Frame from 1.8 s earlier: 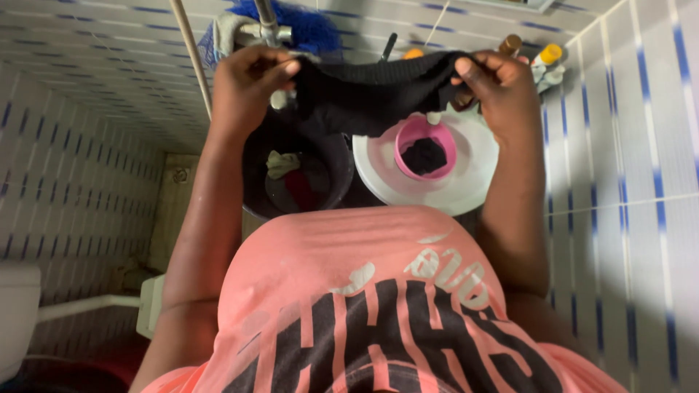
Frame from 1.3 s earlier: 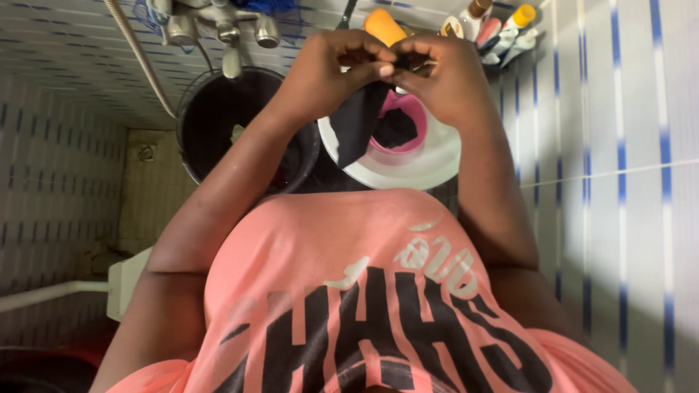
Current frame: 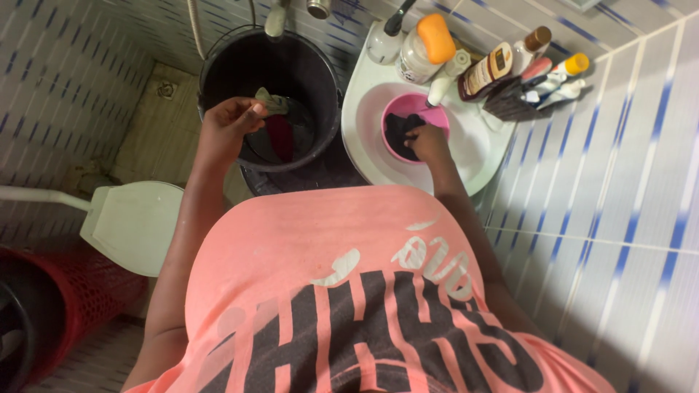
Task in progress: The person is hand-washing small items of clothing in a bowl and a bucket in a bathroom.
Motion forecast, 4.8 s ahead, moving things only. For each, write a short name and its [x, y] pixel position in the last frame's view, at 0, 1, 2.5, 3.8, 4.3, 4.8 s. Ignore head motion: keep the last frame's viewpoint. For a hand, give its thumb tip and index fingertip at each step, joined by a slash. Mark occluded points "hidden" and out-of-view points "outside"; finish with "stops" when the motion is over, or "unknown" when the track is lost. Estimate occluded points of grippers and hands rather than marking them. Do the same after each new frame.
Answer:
beige underwear with blue stripe: [272, 104] [272, 104] [241, 82] [301, 55] [292, 41] [309, 20]
left hand: [256, 107]/[261, 107] [223, 100]/[229, 101] [233, 90]/[227, 60] [291, 94]/[282, 67] outside outside
right hand: [405, 145]/[409, 134] [295, 111]/[293, 109] [259, 68]/[255, 62] [313, 3]/outside outside outside

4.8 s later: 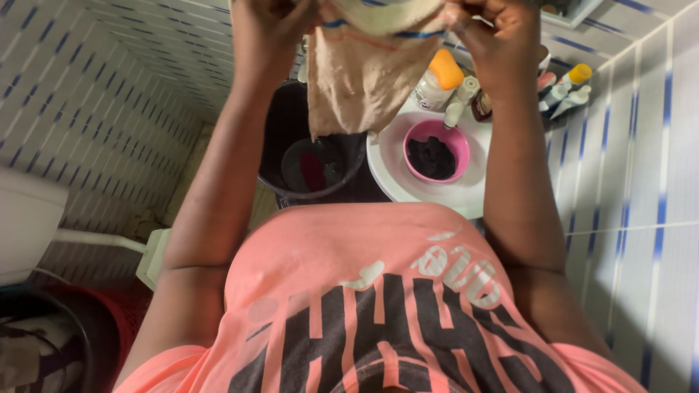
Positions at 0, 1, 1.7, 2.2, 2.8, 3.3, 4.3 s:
beige underwear with blue stripe: [366, 66] [493, 103] [433, 152] [433, 150] [450, 160] stops
magenta underwear: [312, 170] [312, 170] [312, 170] [312, 170] [312, 170] [318, 159] [289, 120]
left hand: outside [347, 118]/[345, 110] [323, 148]/[323, 143] [309, 145]/[309, 142] [265, 157]/[266, 154] [244, 158]/[245, 155] [281, 136]/[278, 125]
right hand: [447, 16]/[451, 6] [552, 73]/[562, 57] [442, 157]/[439, 141] [433, 150]/[442, 151] [324, 158]/[320, 157] [316, 163]/[317, 162] [309, 129]/[304, 121]

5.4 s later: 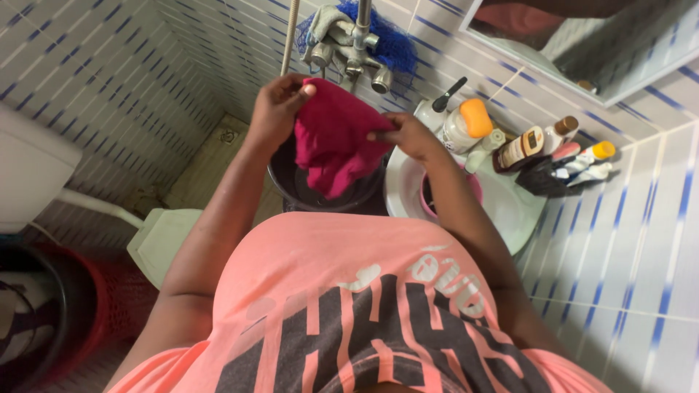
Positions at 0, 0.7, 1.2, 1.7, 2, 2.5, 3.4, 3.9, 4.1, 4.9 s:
magenta underwear: [336, 136] [361, 113] [401, 137] [479, 185] [465, 195] [443, 189] [437, 191] [436, 193] [435, 193] [443, 195]
left hand: [313, 90]/[314, 86] [310, 69]/[309, 64] [384, 110]/[384, 104] [407, 150]/[416, 139] [380, 158]/[384, 152] [364, 168]/[368, 163] [402, 185]/[412, 155] [410, 181]/[409, 167] stops
right hand: [371, 139]/[368, 126] [416, 106]/[431, 101] [424, 132]/[445, 99] [507, 183]/[518, 173] [492, 204]/[494, 195] [450, 196]/[459, 182] [439, 198]/[451, 186] stops

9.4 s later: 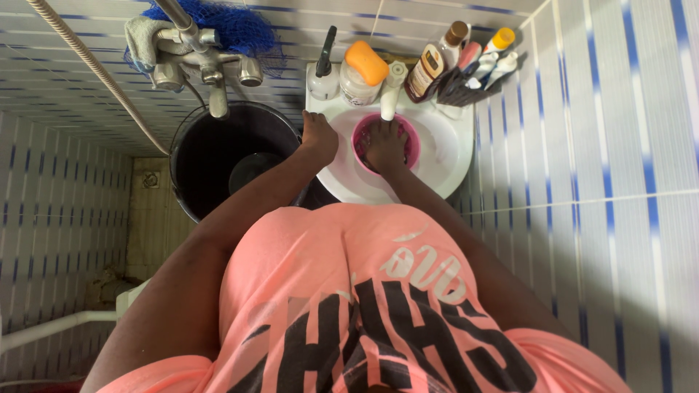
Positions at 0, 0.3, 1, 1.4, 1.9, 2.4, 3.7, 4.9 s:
right hand: [366, 139]/[375, 125] [365, 137]/[375, 124] [370, 150]/[381, 124] [367, 151]/[379, 147] [361, 156]/[378, 147] [363, 159]/[379, 152] [367, 159]/[378, 157] [368, 159]/[377, 158]

